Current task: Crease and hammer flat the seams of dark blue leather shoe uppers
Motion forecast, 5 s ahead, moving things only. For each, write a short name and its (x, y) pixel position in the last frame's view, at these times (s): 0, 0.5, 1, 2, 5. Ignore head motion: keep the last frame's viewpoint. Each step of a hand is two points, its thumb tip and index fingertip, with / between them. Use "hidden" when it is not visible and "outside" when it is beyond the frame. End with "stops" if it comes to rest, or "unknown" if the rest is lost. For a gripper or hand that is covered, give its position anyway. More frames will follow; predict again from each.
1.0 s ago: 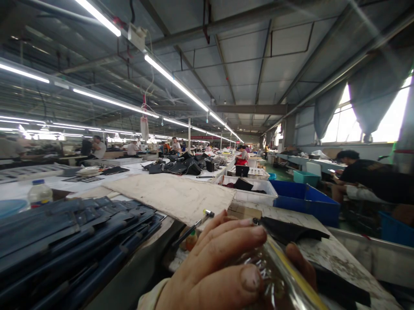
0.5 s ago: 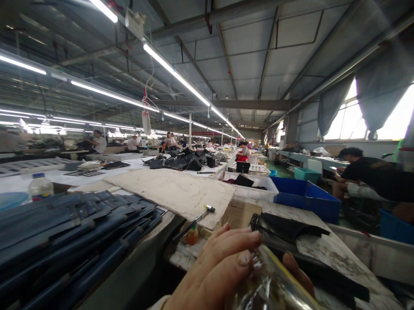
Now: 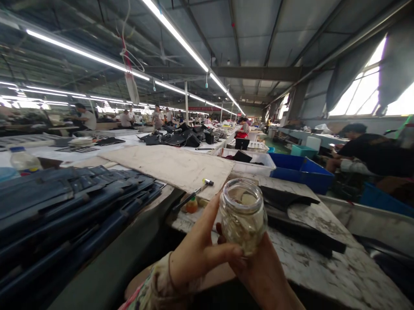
clear jar with yellow label: (243, 219) (243, 224) (241, 241) (227, 278) hidden
yellow jar lid: hidden (196, 264) (196, 265) (206, 273) hidden
left hand: (240, 256)/(223, 192) (197, 280)/(190, 246) (201, 280)/(194, 251) (218, 297)/(210, 250) unknown

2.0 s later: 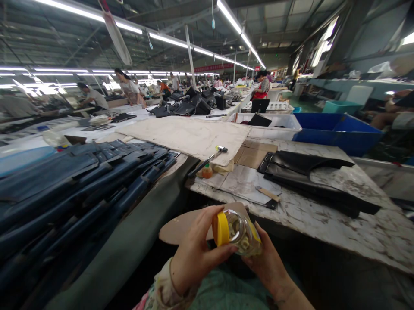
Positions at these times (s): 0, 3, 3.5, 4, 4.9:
clear jar with yellow label: (242, 232) hidden hidden (255, 261) (254, 260)
yellow jar lid: (221, 229) hidden hidden (238, 256) (237, 251)

